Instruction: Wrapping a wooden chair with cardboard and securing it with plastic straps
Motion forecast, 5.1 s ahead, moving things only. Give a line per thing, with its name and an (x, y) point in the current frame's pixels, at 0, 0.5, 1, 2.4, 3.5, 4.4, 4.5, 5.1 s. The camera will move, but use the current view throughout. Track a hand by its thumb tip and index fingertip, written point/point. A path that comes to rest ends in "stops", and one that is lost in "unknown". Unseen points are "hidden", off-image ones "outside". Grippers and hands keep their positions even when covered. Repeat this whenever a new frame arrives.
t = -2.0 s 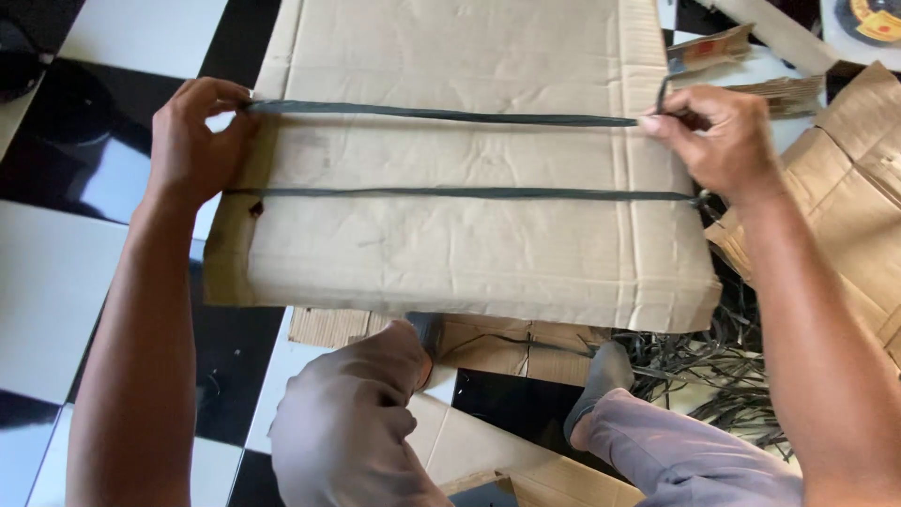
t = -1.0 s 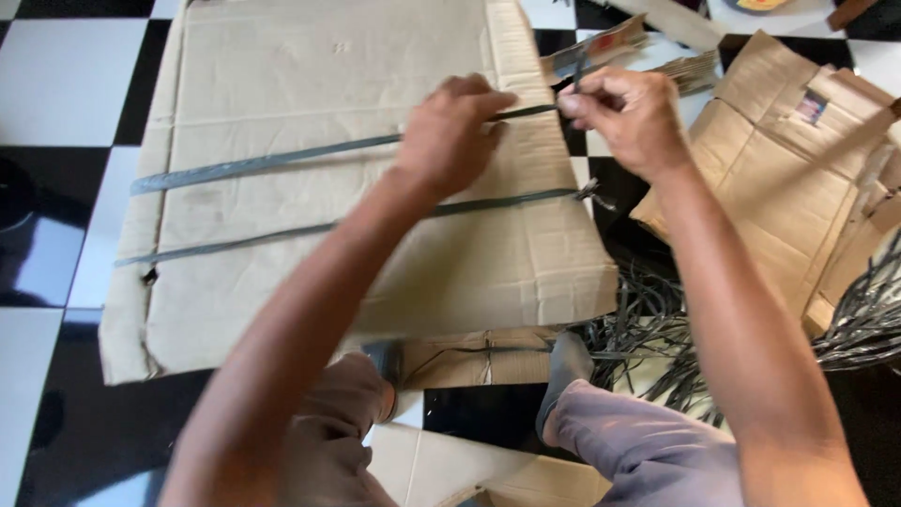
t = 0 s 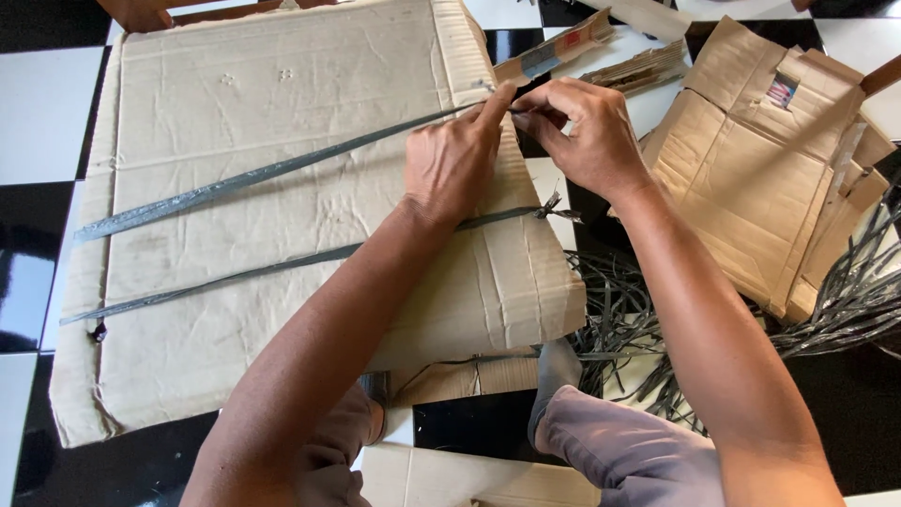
wide dark plastic strap: (303, 161) (311, 166) (314, 186) stops
left hand: (488, 125)/(503, 86) (517, 125)/(512, 111) (487, 126)/(502, 120) (524, 137)/(507, 161) (530, 118)/(529, 119) (508, 142)/(509, 134) stops
right hand: (520, 120)/(519, 107) (527, 109)/(524, 116) (520, 122)/(531, 133) (521, 132)/(530, 159) (533, 146)/(526, 138) (530, 138)/(528, 145) (534, 138)/(532, 145) (527, 143)/(523, 133)

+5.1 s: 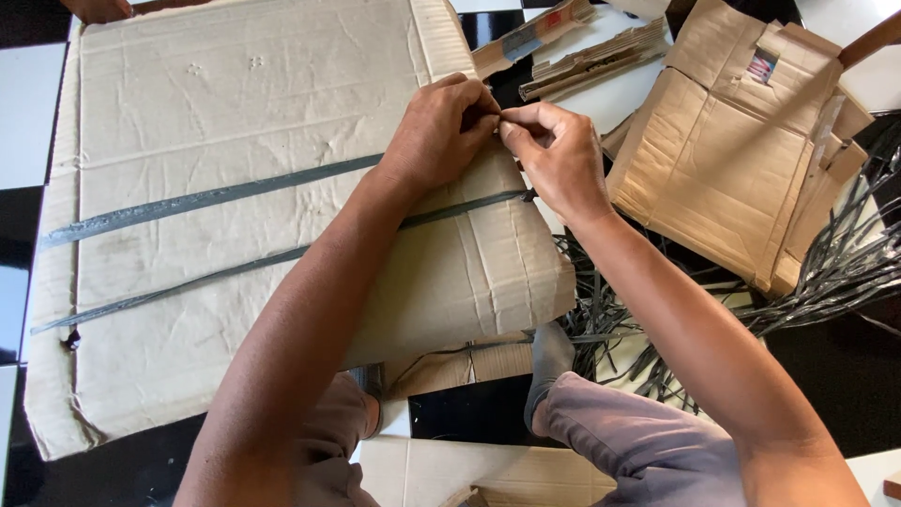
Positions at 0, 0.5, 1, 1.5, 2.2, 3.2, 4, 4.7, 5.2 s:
wide dark plastic strap: (284, 180) (281, 181) (285, 179) (286, 182) (280, 183) (269, 198) (183, 292) stops
left hand: (489, 124)/(489, 118) (489, 124)/(489, 118) (491, 124)/(494, 118) (483, 126)/(486, 124) (474, 118)/(478, 118) (471, 122)/(492, 113) (495, 237)/(515, 222) (514, 285)/(519, 239) (514, 284)/(519, 243)
right hand: (506, 130)/(502, 119) (510, 134)/(506, 131) (515, 132)/(508, 124) (515, 138)/(507, 125) (533, 186)/(520, 175) (568, 159)/(546, 141) (531, 210)/(522, 196) (520, 191)/(514, 169) (522, 195)/(518, 179)

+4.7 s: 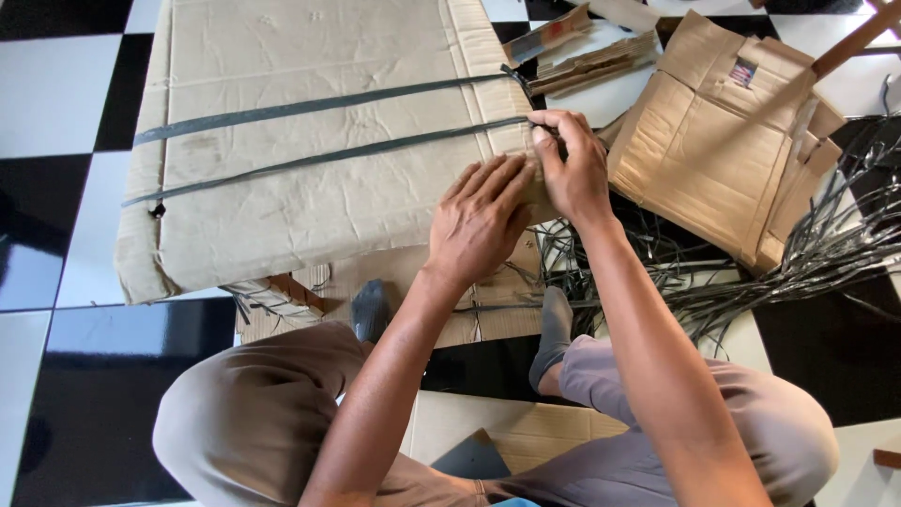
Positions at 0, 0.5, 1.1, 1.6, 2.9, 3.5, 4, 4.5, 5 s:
thin dark plastic strap: (504, 307) (504, 307) (504, 307) (499, 293) (533, 277) (535, 270) (539, 271) (545, 294) (543, 294)
left hand: (527, 210)/(533, 165) (528, 206)/(533, 167) (524, 218)/(531, 202) (415, 312)/(414, 297) (465, 277)/(471, 288) (473, 289)/(476, 279) (474, 289)/(477, 282) (470, 278)/(473, 273) (466, 271)/(466, 270)
right hand: (535, 134)/(531, 116) (536, 137)/(533, 125) (558, 131)/(548, 108) (553, 252)/(533, 258) (479, 297)/(476, 287) (491, 280)/(490, 281) (482, 275)/(482, 266) (484, 274)/(487, 273) (476, 283)/(475, 282)

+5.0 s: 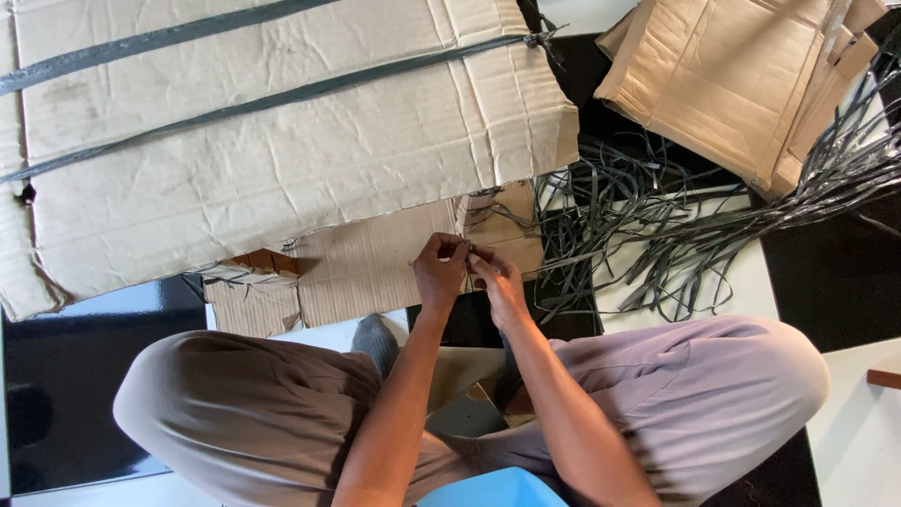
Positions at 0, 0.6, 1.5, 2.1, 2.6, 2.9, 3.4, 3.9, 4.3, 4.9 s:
thin dark plastic strap: (546, 266) (549, 262) (550, 263) (555, 261) (550, 271) (550, 273) (551, 280) (525, 250) (521, 250) (533, 230)
left hand: (461, 243)/(461, 242) (465, 243)/(467, 237) (463, 236)/(466, 237) (474, 238)/(476, 240) (471, 238)/(474, 238) (473, 239)/(478, 240) (475, 240)/(478, 242) (486, 250)/(485, 245) (498, 264)/(497, 266) (499, 265)/(490, 280)
right hand: (473, 256)/(471, 254) (481, 253)/(480, 252) (479, 252)/(480, 252) (486, 248)/(490, 249) (483, 242)/(481, 252) (486, 245)/(489, 254) (489, 246)/(495, 255) (507, 240)/(500, 248) (512, 242)/(507, 242) (530, 230)/(526, 228)

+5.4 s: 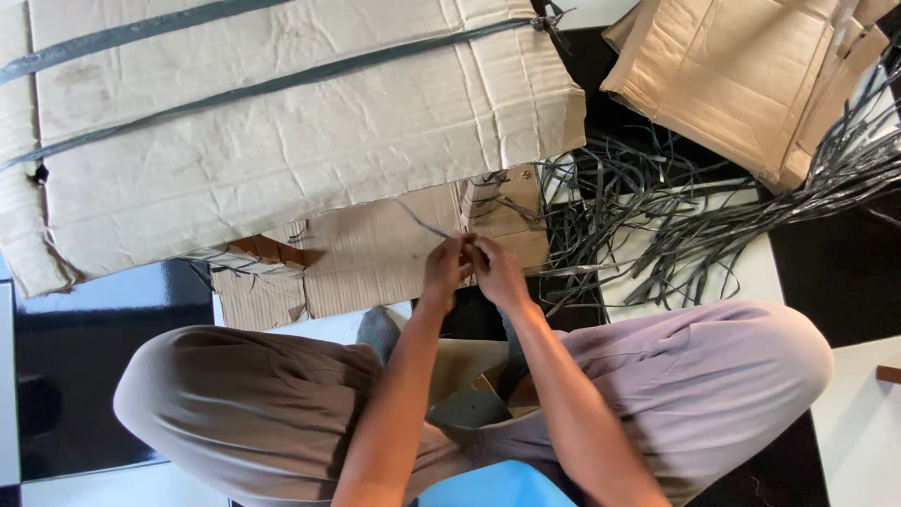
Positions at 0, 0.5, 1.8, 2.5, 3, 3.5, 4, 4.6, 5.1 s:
thin dark plastic strap: (465, 241) (458, 239) (419, 248) (393, 221) (388, 216) (393, 219) (391, 215) (409, 194) (386, 202)
left hand: (452, 232)/(466, 240) (465, 254)/(464, 245) (372, 230)/(384, 224) (438, 241)/(447, 238) (403, 230)/(417, 226) (432, 235)/(438, 234) (439, 238)/(439, 234) (452, 254)/(451, 244) (448, 254)/(451, 257)
right hand: (471, 248)/(470, 251) (472, 247)/(472, 258) (468, 265)/(478, 280) (471, 247)/(468, 264) (477, 251)/(476, 264) (477, 253)/(470, 264) (470, 255)/(467, 257) (461, 249)/(473, 241) (462, 253)/(449, 242)

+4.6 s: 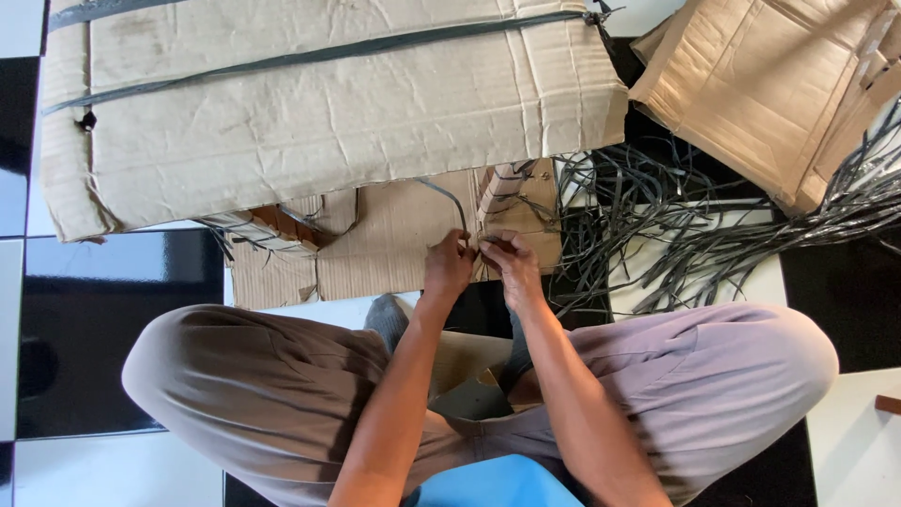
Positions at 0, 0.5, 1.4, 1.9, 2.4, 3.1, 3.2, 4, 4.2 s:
thin dark plastic strap: (429, 184) (407, 191) (385, 217) stops
left hand: (467, 248)/(466, 238) (464, 247)/(466, 251) (472, 238)/(475, 231) (468, 229)/(468, 229) stops
right hand: (478, 243)/(489, 237) (479, 247)/(468, 235) (486, 237)/(485, 232) (480, 242)/(476, 244) (489, 231)/(487, 232) (485, 233)/(482, 237) (485, 233)/(483, 237) stops

